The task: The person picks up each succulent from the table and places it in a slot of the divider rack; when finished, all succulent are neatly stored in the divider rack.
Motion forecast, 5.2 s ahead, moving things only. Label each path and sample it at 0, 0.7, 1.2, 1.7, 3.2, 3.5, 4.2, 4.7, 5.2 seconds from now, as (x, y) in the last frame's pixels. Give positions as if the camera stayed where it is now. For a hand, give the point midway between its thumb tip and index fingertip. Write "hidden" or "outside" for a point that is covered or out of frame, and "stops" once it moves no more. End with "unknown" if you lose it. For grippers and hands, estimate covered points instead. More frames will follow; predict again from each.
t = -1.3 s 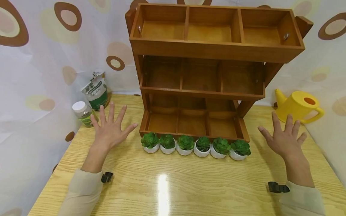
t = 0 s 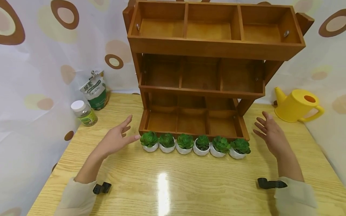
green succulent in white pot: (150, 142) (150, 142) (150, 142) (150, 142) (146, 123) (148, 119) (155, 117) (158, 117) (161, 118)
left hand: (142, 124) (148, 137) (152, 138) (154, 139) (148, 121) (151, 118) (158, 115) (162, 116) (163, 116)
right hand: (265, 113) (246, 119) stops

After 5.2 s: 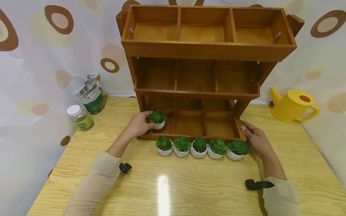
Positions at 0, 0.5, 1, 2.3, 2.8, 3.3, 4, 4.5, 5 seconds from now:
left hand: (160, 118) (163, 119) (163, 120) (158, 122) (157, 136) (161, 142) (165, 143) (167, 143) (168, 143)

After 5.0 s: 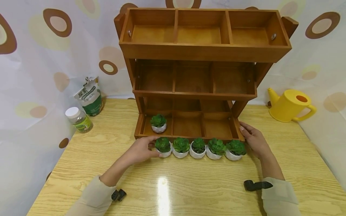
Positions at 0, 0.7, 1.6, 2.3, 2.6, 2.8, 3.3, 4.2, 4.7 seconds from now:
green succulent in white pot: (163, 147) (163, 149) (167, 139) (174, 129) (177, 126) (180, 124) (183, 121) (189, 120) (190, 122)
left hand: (167, 144) (169, 146) (170, 136) (178, 127) (181, 124) (183, 122) (187, 118) (191, 118) (193, 119)

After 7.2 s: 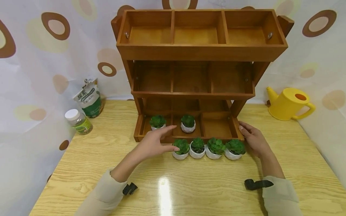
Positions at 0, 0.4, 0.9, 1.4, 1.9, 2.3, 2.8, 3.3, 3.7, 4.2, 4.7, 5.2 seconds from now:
green succulent in white pot: (181, 149) (181, 149) (181, 149) (181, 150) (181, 150) (180, 151) (181, 150) (182, 149) (187, 143) (190, 132) (196, 126) (204, 122)
left hand: (181, 136) (174, 143) (177, 148) (182, 145) (186, 147) (187, 148) (188, 148) (188, 146) (192, 140) (195, 130) (200, 124) (208, 119)

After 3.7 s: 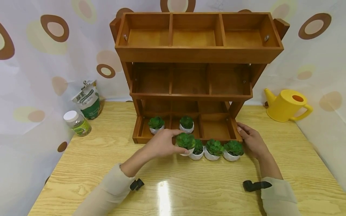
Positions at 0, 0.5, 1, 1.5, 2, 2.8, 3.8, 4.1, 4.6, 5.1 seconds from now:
green succulent in white pot: (186, 144) (188, 133) (194, 127) (202, 123) (209, 120) (214, 120) (219, 127) (219, 126) (215, 126) (215, 126)
left hand: (191, 141) (194, 131) (199, 125) (207, 121) (213, 118) (219, 119) (224, 124) (223, 124) (219, 119) (204, 122)

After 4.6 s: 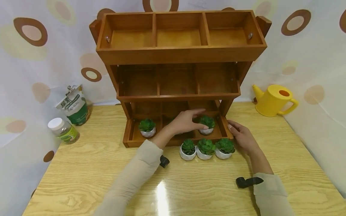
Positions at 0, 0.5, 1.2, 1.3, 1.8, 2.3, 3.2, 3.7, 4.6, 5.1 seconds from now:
small dark succulent in white pot: (188, 150) (188, 150) (188, 150) (188, 150) (188, 150) (189, 151) (190, 153) (183, 148) (165, 123) (141, 94)
left hand: (209, 118) (194, 122) (182, 146) (183, 148) (187, 149) (191, 148) (194, 150) (187, 144) (168, 121) (145, 94)

